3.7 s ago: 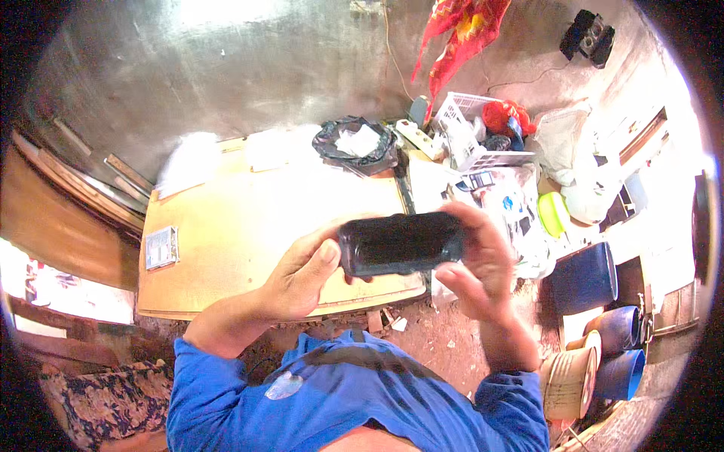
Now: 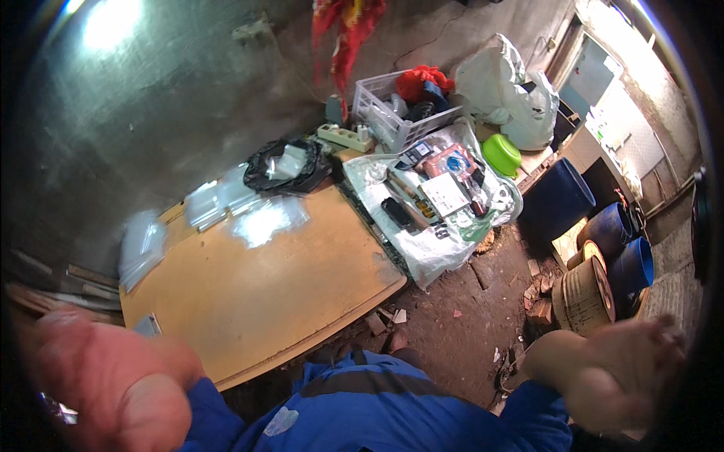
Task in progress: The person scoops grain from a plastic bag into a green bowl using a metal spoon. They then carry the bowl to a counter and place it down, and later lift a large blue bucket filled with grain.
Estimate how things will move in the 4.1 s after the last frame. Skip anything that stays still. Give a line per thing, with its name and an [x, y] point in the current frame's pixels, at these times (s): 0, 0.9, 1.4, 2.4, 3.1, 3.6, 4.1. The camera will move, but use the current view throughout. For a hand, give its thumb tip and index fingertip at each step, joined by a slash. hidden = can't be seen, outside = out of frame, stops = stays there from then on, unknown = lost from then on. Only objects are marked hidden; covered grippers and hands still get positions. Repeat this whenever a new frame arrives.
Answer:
green plastic bowl with handles: [501, 155] [501, 155] [496, 158] [505, 159] [463, 185] [435, 229] [427, 200]
left hand: [145, 445]/[71, 362] [418, 271]/[415, 262] [435, 308]/[435, 305] [435, 294]/[436, 285] [372, 241]/[390, 228] [362, 247]/[379, 222] [363, 251]/[379, 236]

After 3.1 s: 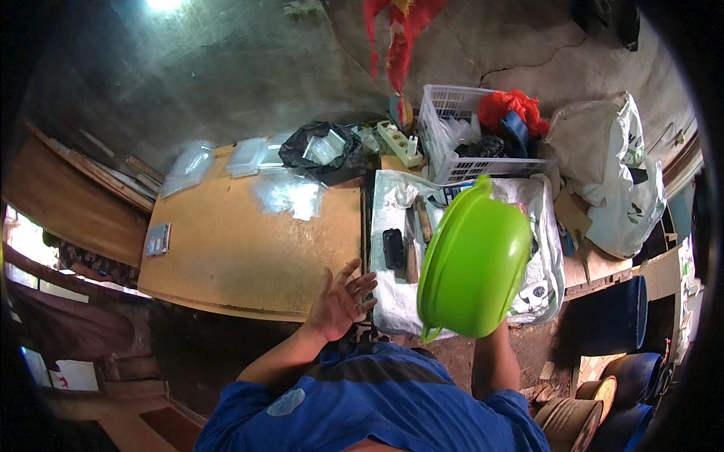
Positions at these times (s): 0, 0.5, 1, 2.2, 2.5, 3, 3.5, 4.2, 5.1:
green plastic bowl with handles: [473, 262] [410, 291] [387, 261] [309, 265] [350, 263] [426, 255] [427, 259] [439, 242] [439, 242]
left hand: [325, 267]/[363, 263] [307, 268]/[348, 253] [303, 272]/[345, 265] [267, 292]/[285, 289] [302, 288]/[321, 277] [359, 265]/[352, 246] [334, 266]/[316, 248] [343, 268]/[319, 246] [346, 269]/[319, 247]
right hand: [487, 259]/[472, 250] [431, 260]/[416, 259] [410, 321]/[410, 311] [457, 279]/[469, 260] [422, 287]/[426, 274] [455, 274]/[455, 264] [452, 281]/[456, 270] [499, 215]/[512, 204] [493, 168]/[494, 168]

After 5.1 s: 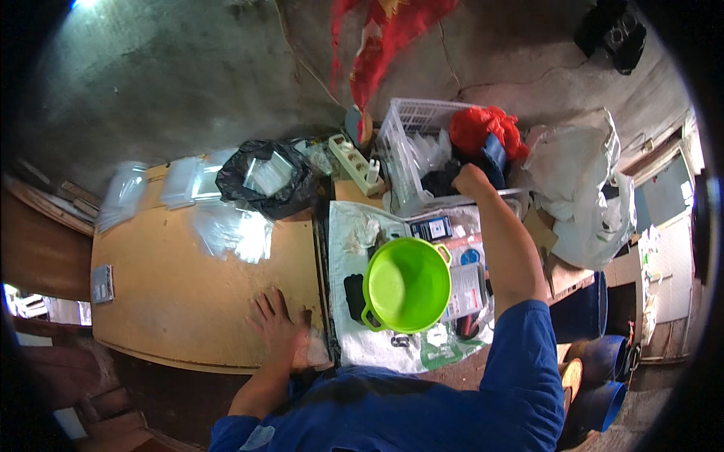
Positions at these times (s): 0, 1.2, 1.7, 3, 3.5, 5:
small crumpled black plastic bag: [442, 181] [446, 162] [439, 160] [431, 143] stops
black plastic carrier bag: hidden hidden hidden [457, 174] [469, 160] [272, 349]
left hand: [305, 312]/[272, 291] [305, 311]/[272, 288] [306, 310]/[274, 289] [307, 311]/[275, 290] [308, 312]/[274, 291] [274, 366]/[267, 341]
right hand: [460, 188]/[459, 186] [455, 185]/[463, 156] [448, 184]/[455, 176] [470, 162]/[467, 148] [490, 137]/[484, 123] [272, 363]/[263, 350]

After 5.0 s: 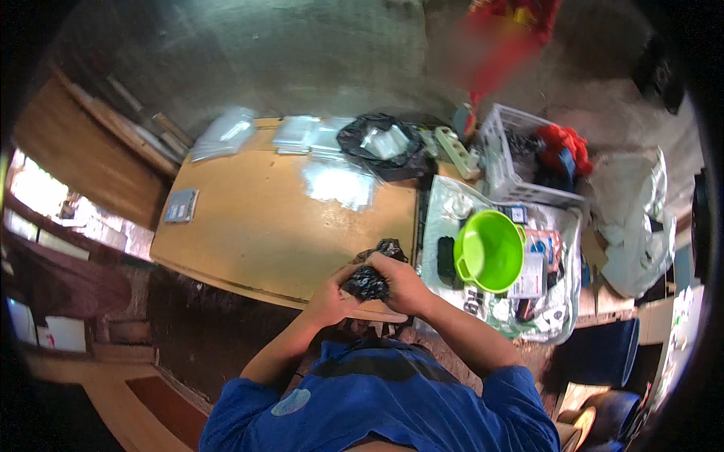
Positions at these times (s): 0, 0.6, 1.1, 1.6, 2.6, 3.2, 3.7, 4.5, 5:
green plastic bowl with handles: [490, 251] [490, 251] [490, 251] [490, 251] [490, 251] [490, 251] [490, 251] [508, 254] [566, 234]
black plastic carrier bag: [372, 275] [380, 290] [372, 282] stops
flat grey box: [528, 275] [528, 275] [528, 277] [523, 267] [576, 255] stops
flat pink packet with blue label: [542, 245] [542, 245] [542, 245] [542, 245] [542, 245] [534, 237] [536, 239] [553, 229] [605, 238]
left hand: [366, 294]/[366, 270] [336, 286]/[347, 273] [338, 272]/[343, 263] [342, 273]/[345, 264] [337, 275]/[340, 260] stops
right hand: [369, 287]/[367, 271] [403, 323]/[407, 287] [517, 298]/[533, 299] [519, 282]/[527, 287] [516, 278]/[529, 269] [527, 257]/[536, 250] [527, 256]/[546, 249] [527, 258]/[533, 240] [578, 259]/[589, 241]

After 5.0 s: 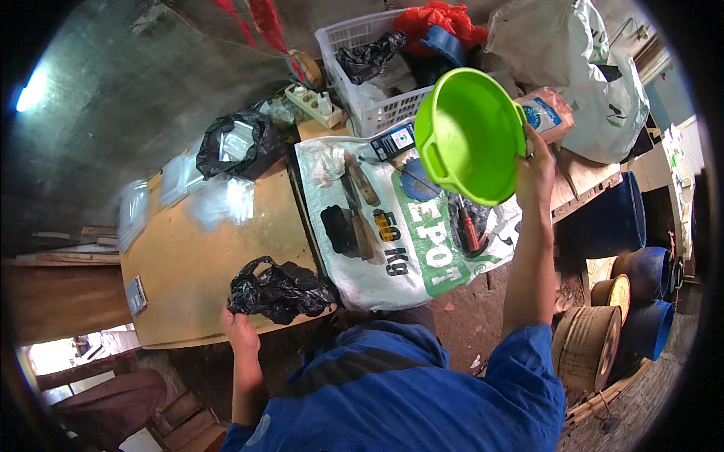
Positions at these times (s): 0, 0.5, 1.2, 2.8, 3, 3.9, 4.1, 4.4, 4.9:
green plastic bowl with handles: [471, 138] [378, 217] stops
black plastic carrier bag: [281, 292] [282, 291] [281, 290] [277, 303] [279, 297] [289, 294] [297, 288] [304, 284] [297, 283]
flat pink packet with blue label: [541, 115] [451, 173] [494, 97] stops
metal spoon: hidden hidden hidden [289, 305] [303, 280] [282, 274] [290, 273] [287, 265] [291, 254]
left hand: [243, 303]/[242, 291] [243, 306]/[241, 291] [243, 307]/[242, 291] [240, 311]/[244, 289] [238, 315]/[245, 290] [268, 319]/[259, 318] [270, 312]/[262, 309] [279, 293]/[268, 273] [255, 297]/[262, 294]
right hand: [514, 155]/[521, 125] [425, 209]/[432, 184] [492, 149]/[499, 117] [307, 328]/[299, 314] [311, 307]/[304, 287] [292, 300]/[289, 282] [301, 289]/[304, 279] [297, 281]/[304, 273] [309, 282]/[318, 271]

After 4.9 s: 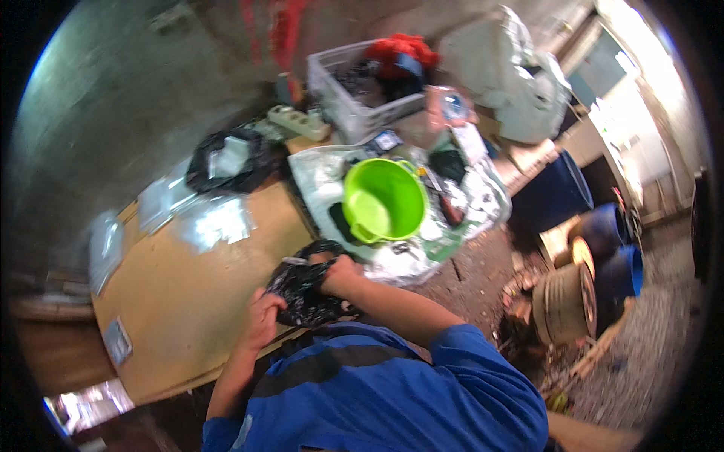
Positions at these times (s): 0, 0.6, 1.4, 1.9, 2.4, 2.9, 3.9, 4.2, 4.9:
black plastic carrier bag: [308, 286] [310, 290] [302, 297] [306, 307] [290, 300] stops
crumpled pink packet with blue label: hidden hidden [311, 279] [296, 270] [275, 291] [275, 292] [240, 305] [265, 309] [273, 298]
metal spoon: [294, 261] [292, 257] [319, 258] [310, 245] [314, 269] [319, 299] [297, 268] [281, 286] [285, 262]
left hand: [272, 304]/[280, 298] [286, 299]/[267, 276] [272, 303]/[265, 274] [268, 299]/[262, 276] [298, 309]/[271, 277] [293, 307]/[254, 278] [261, 327]/[234, 289] [288, 338]/[260, 295] [276, 330]/[281, 280]
right hand: [318, 283]/[322, 274] [313, 281]/[313, 271] [325, 287]/[322, 267] [308, 271]/[319, 257] [292, 300]/[291, 270] [300, 297]/[294, 291] [299, 283]/[302, 278] [282, 282]/[273, 276] [274, 276]/[283, 274]

